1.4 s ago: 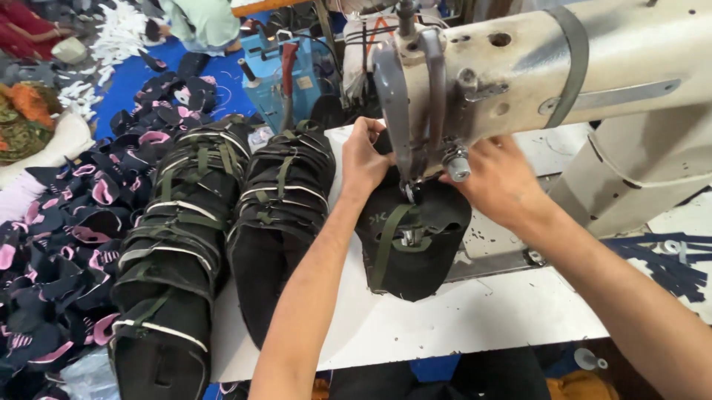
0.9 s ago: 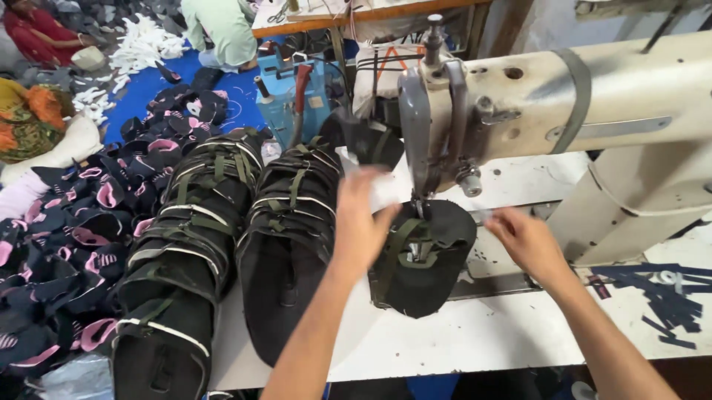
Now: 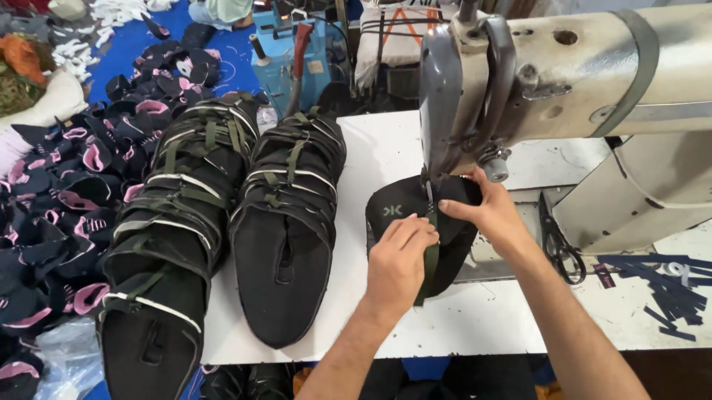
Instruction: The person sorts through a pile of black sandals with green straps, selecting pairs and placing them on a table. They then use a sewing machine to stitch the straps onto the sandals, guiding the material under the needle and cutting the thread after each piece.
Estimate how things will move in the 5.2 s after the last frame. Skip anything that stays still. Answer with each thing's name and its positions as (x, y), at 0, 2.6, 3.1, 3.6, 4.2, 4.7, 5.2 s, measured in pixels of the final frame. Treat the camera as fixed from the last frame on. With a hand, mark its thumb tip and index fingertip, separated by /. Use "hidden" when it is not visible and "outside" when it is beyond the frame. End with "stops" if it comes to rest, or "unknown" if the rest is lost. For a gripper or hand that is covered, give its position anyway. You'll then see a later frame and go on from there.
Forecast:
black shoe upper with green strap: (425, 228) (436, 221) (434, 222) (448, 220) (440, 202) (441, 187) (412, 192)
left hand: (427, 240)/(433, 238) (388, 214)/(383, 214) (393, 204)/(382, 172) (420, 235)/(423, 215) (418, 223)/(422, 204) (421, 209)/(423, 187) (437, 237)/(418, 206)

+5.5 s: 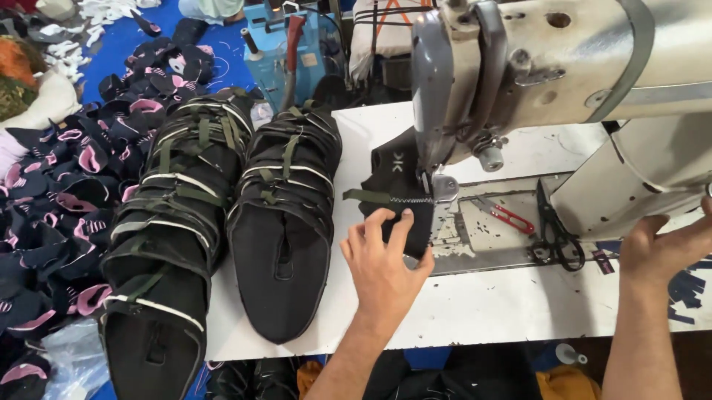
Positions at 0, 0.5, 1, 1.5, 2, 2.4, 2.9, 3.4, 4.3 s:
black shoe upper with green strap: (398, 191) (404, 198) (403, 203) (405, 204) (403, 200) (395, 195) (404, 197) (411, 212) (433, 228)
left hand: (425, 250)/(409, 216) (346, 182)/(350, 163) (404, 205)/(402, 200) (406, 205)/(404, 200) (391, 200)/(381, 191) (384, 195)/(372, 190) (392, 198)/(380, 193) (413, 167)/(410, 145) (425, 246)/(430, 207)
right hand: (668, 217)/(691, 195) (449, 232)/(436, 229) (429, 248)/(429, 258) (432, 208)/(439, 181) (432, 203)/(444, 176) (583, 181)/(614, 148) (673, 213)/(667, 213) (451, 269)/(474, 216) (438, 216)/(443, 190)

